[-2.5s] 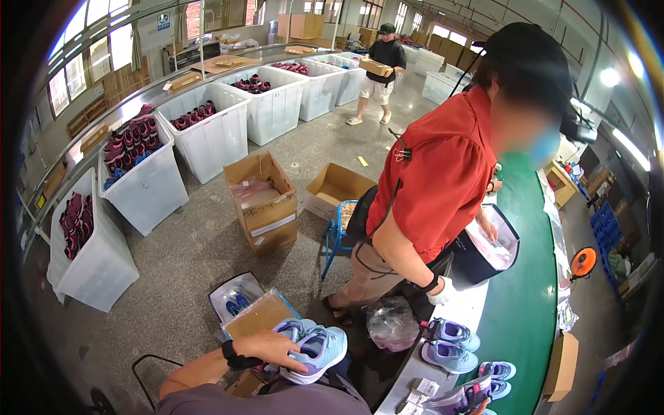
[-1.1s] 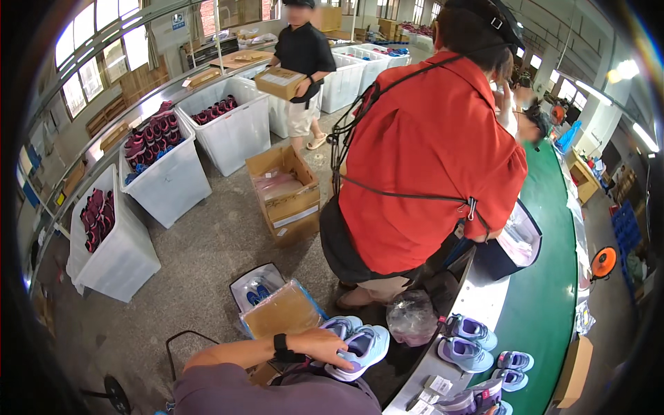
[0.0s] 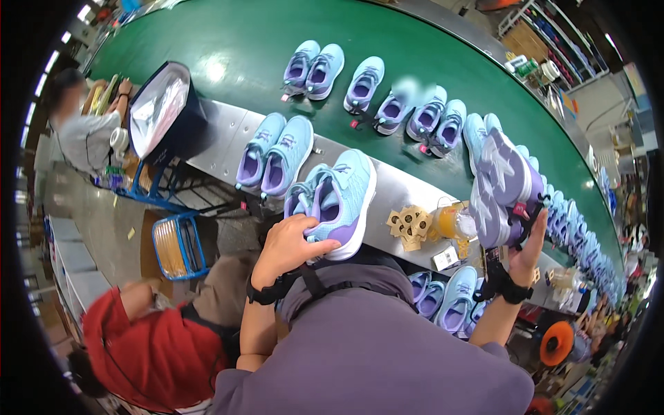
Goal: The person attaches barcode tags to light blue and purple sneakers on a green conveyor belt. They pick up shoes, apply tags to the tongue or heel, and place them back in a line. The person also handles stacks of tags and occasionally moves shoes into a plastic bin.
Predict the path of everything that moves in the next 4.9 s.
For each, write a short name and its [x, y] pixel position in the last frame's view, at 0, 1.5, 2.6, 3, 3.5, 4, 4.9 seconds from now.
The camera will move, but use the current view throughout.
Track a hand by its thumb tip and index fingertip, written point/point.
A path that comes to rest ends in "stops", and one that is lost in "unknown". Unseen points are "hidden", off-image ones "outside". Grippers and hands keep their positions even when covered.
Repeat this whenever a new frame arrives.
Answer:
light blue and purple sneaker pair: [332, 202] [288, 63] [281, 59] [277, 57] [274, 59] [281, 54] [261, 58]
light blue and purple sneaker pair: [504, 189] [504, 242] [414, 207] [418, 254] [415, 226] [411, 202] [414, 183]
left hand: [334, 246]/[315, 227] [293, 91]/[289, 81] [283, 84]/[275, 75] [279, 82]/[270, 75] [272, 88]/[268, 79] [291, 84]/[283, 77] [266, 89]/[263, 80]
right hand: [544, 211]/[533, 200] [527, 290]/[527, 283] [375, 257]/[401, 252] [377, 297]/[405, 295] [383, 278]/[409, 271] [418, 235]/[426, 225] [413, 191]/[422, 207]

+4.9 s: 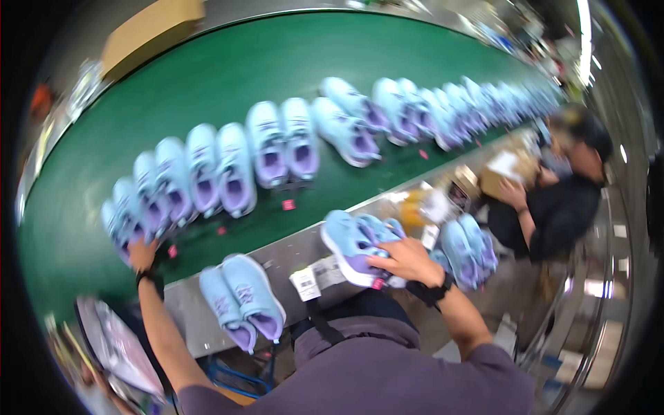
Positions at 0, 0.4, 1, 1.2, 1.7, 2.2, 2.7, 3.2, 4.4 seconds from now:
light blue and purple sneaker pair: [123, 218] [121, 216] [110, 215] [103, 211] [289, 89] [445, 367] [385, 359] [374, 353] hidden
light blue and purple sneaker pair: [361, 245] [369, 248] [459, 324] [445, 359] [425, 386] [369, 391] [354, 369] [352, 361] hidden
left hand: [156, 241]/[144, 233] [147, 237]/[136, 232] [130, 234]/[118, 228] [120, 218]/[107, 210] [242, 188]/[218, 139] [440, 363]/[445, 355] [374, 356]/[379, 356] [367, 349]/[365, 347] [146, 229]/[143, 212]
right hand: [370, 260]/[382, 253] [371, 264]/[385, 263] [476, 340]/[467, 345] [443, 363]/[442, 366] [426, 385]/[421, 387] [378, 391]/[364, 393] [354, 364]/[349, 367] [351, 351]/[349, 349] [377, 285]/[375, 280]

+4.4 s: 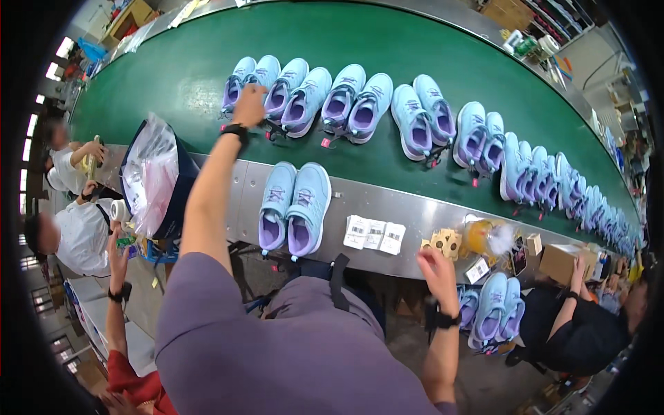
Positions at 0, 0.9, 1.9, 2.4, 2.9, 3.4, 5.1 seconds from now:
light blue and purple sneaker pair: [250, 83] [251, 81] [489, 359] [381, 411] [355, 383] [353, 376] hidden
light blue and purple sneaker pair: [298, 96] [298, 82] outside [329, 384] [323, 358] [322, 349] hidden
left hand: [259, 104]/[265, 91] [252, 121]/[248, 108] [463, 357]/[492, 336] [378, 389]/[381, 391] [352, 363]/[353, 366] [348, 355]/[352, 355] [426, 352]/[430, 346]
right hand: [421, 259]/[422, 255] [256, 103]/[270, 100] outside [333, 385]/[326, 383] [330, 357]/[324, 359] [322, 349]/[320, 354] unknown

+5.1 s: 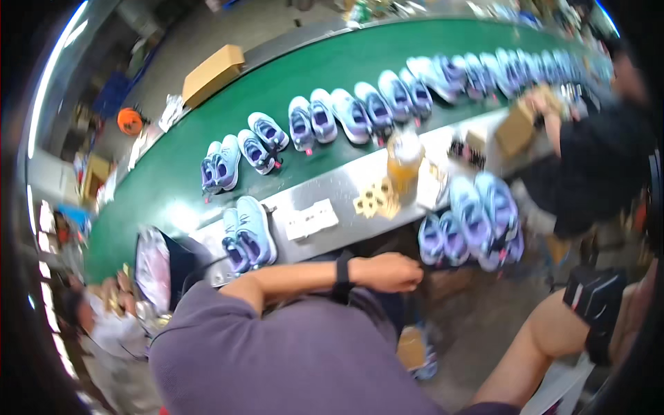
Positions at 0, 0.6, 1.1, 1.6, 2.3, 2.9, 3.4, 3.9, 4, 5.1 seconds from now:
light blue and purple sneaker pair: [221, 164] [221, 164] [221, 164] [217, 164] [210, 150] [486, 227] [452, 383] [427, 371] [427, 374] hidden
light blue and purple sneaker pair: [262, 142] [262, 142] [262, 142] [263, 151] [287, 107] outside [401, 394] [391, 373] [393, 374] hidden
left hand: [411, 289]/[413, 282] [232, 184]/[224, 170] [226, 196]/[220, 177] [223, 197]/[219, 184] [210, 155]/[203, 152] [442, 261]/[471, 221] [438, 380]/[445, 378] [409, 365]/[414, 367] [414, 365]/[416, 366] unknown

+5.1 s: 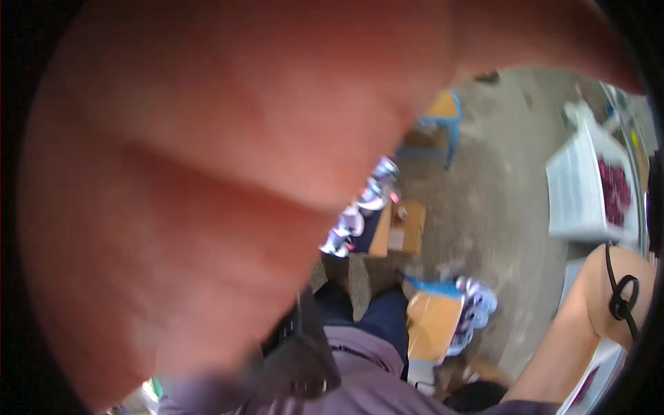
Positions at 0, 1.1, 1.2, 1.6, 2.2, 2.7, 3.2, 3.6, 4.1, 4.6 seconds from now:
bunch of white barcode tags: [245, 328] [245, 328] [245, 328] [245, 328] [245, 328] [245, 328] [255, 318] [257, 317] [253, 325] [239, 314]

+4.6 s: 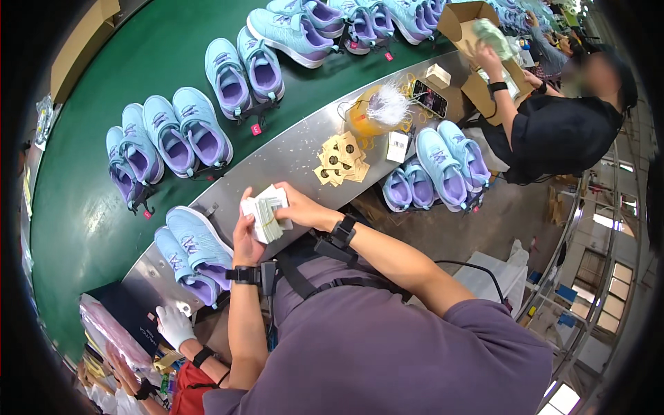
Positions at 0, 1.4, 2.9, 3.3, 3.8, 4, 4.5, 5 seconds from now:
bunch of white barcode tags: [267, 213] [338, 207] [349, 203] [353, 195] [385, 175] [398, 167] [411, 135] [402, 132]
small stack of white barcode tags: [397, 146] [397, 146] hidden [409, 90] [401, 155] [410, 151] [419, 127] [409, 124]
left hand: [251, 215]/[257, 192] [315, 210]/[336, 184] [328, 213]/[335, 190] [334, 207]/[342, 186] [369, 178]/[375, 164] [394, 163]/[388, 150] [412, 128]/[406, 129] [396, 120]/[390, 125]
right hand: [276, 215]/[269, 191] [366, 184]/[361, 182] [392, 99]/[391, 94] [407, 87]/[415, 81] [402, 156]/[394, 150] [411, 154]/[399, 151] [410, 135]/[403, 133] [400, 127]/[390, 134]

